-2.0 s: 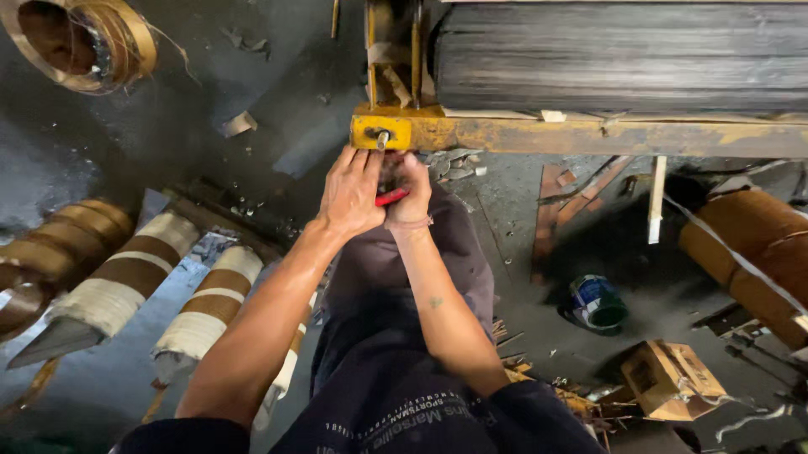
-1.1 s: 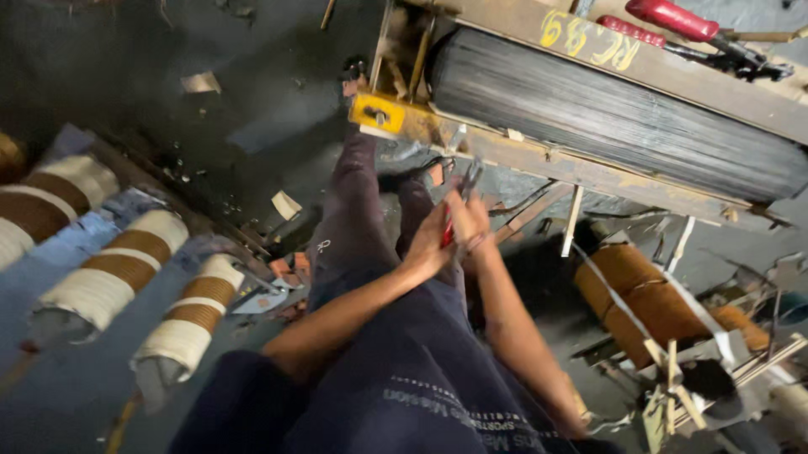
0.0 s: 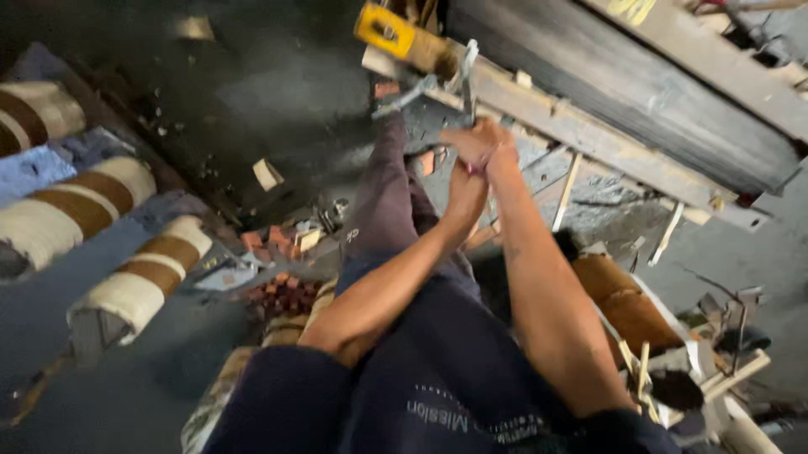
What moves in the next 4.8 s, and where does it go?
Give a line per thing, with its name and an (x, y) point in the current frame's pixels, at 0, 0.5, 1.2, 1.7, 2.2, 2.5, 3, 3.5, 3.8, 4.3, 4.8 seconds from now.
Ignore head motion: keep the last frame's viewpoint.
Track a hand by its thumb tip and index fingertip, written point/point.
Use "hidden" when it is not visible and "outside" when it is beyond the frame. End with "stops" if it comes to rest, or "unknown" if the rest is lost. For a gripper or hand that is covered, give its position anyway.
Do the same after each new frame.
red-handled pliers: (471, 124) (474, 190) (542, 306) (561, 273) (555, 266) (560, 264) (550, 257) (514, 184) (536, 171) (544, 166) (527, 157)
paper-wrapped metal lead strip: (567, 192) (567, 192) (561, 175) (566, 170) (583, 186) (609, 150) (591, 155) (591, 155) (598, 163) (611, 160) (626, 145)
left hand: (494, 146)/(485, 132) (455, 220)/(461, 178) (538, 164)/(551, 193) (549, 171)/(553, 188) (574, 205)/(580, 178) (612, 155)/(603, 149) (516, 160)/(516, 156) (478, 216)/(488, 182) (492, 207)/(508, 159) (483, 174)/(506, 137) (475, 175)/(482, 158)
right hand: (441, 131)/(465, 139) (474, 171)/(459, 178) (564, 293)/(536, 292) (578, 258)/(556, 263) (563, 248)/(544, 257) (563, 246)/(548, 255) (558, 240)/(541, 247) (509, 168)/(505, 166) (531, 159)/(521, 160) (551, 137)/(536, 131) (541, 122)/(520, 133)

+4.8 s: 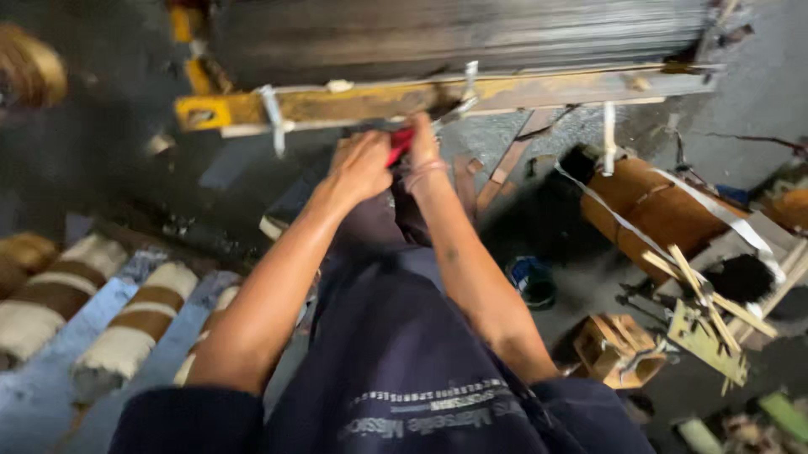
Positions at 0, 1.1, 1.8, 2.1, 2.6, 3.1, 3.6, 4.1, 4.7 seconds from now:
red-handled pliers: (417, 130) (617, 266) (600, 236) (626, 224) (610, 201) (546, 154) (569, 126) (552, 135) (566, 183)
paper-wrapped metal lead strip: (609, 136) (571, 133) (599, 130) (597, 129) (651, 65) (594, 94) (619, 108) (623, 102) (647, 79)
left hand: (380, 169)/(381, 150) (561, 135)/(582, 153) (611, 175)/(613, 145) (619, 165)/(613, 141) (659, 61)/(671, 42) (538, 190)/(530, 163) (542, 167)/(531, 119) (511, 178)/(507, 143) (570, 219)/(547, 181)
right hand: (406, 94)/(391, 115) (603, 253)/(607, 260) (586, 238)/(596, 244) (607, 225)/(615, 223) (592, 201)/(600, 204) (536, 151)/(533, 147) (558, 116)/(544, 110) (570, 102)/(544, 128) (553, 163)/(539, 162)

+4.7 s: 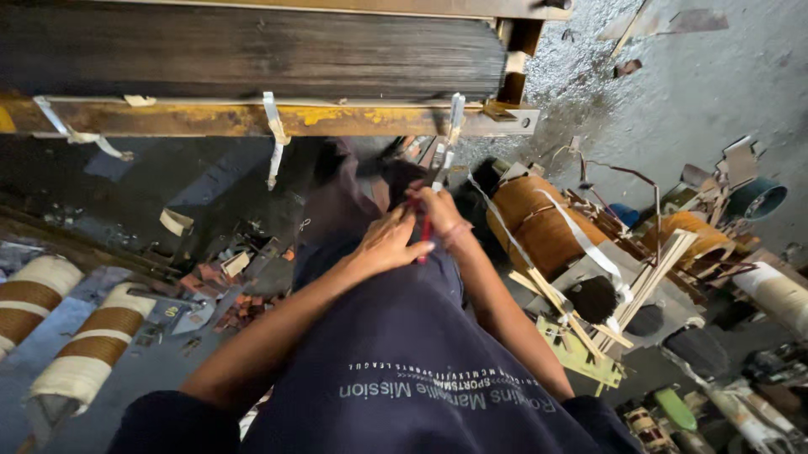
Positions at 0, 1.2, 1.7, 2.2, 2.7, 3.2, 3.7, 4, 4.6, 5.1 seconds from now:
red-handled pliers: (429, 202) (465, 133) (472, 125) (468, 146) (463, 140) (455, 152) (462, 159) (456, 154) (441, 161) (442, 168)
paper-wrapped metal lead strip: (456, 117) (456, 117) (451, 104) (450, 93) (436, 77) (447, 95) (447, 95) (450, 99) (462, 108) (454, 116)
left hand: (428, 238)/(412, 198) (482, 145)/(438, 129) (498, 126)/(481, 123) (468, 141)/(461, 146) (442, 67)/(422, 74) (460, 129)/(447, 122) (459, 154)/(455, 153) (446, 134)/(438, 122) (455, 150)/(456, 147) (446, 149)/(437, 135)
right hand: (417, 181)/(408, 178) (473, 165)/(476, 136) (461, 157)/(472, 134) (456, 172)/(464, 143) (458, 171)/(474, 142) (452, 162)/(454, 129) (486, 201)/(456, 185) (457, 173)/(434, 180) (433, 185)/(419, 171) (437, 204)/(417, 179)

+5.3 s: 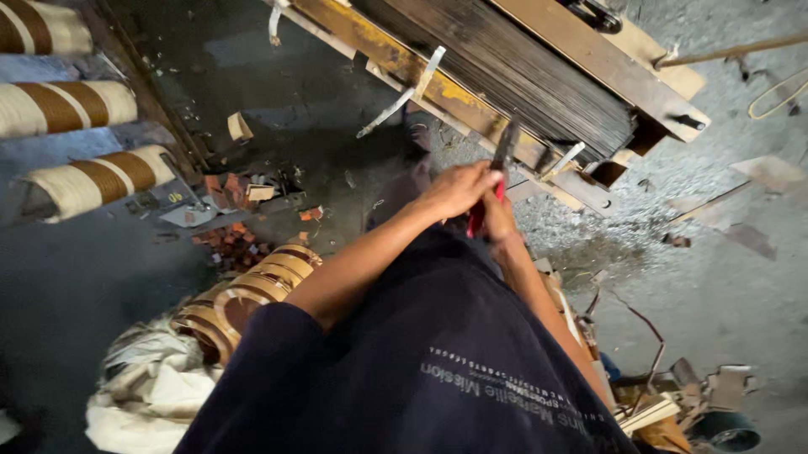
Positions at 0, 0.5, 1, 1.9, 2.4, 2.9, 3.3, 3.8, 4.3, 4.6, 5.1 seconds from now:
red-handled pliers: (496, 170) (450, 142) (448, 128) (470, 167) (343, 56) (360, 86) (372, 108) (386, 133) (414, 153) (486, 292) (519, 385)
left hand: (495, 173)/(490, 175) (469, 162)/(455, 151) (466, 142)/(449, 129) (393, 107)/(394, 107) (322, 12)/outside outside outside outside/(313, 1) outside outside (380, 135)/(380, 122)
right hand: (480, 192)/(473, 192) (432, 164)/(459, 146) (426, 131)/(457, 121) (448, 177)/(460, 177) (330, 76)/(354, 58) (294, 75)/(329, 67) (283, 72)/(313, 70) (371, 154)/(392, 158) (403, 182)/(424, 182) (465, 289)/(472, 299) (532, 354)/(522, 372)

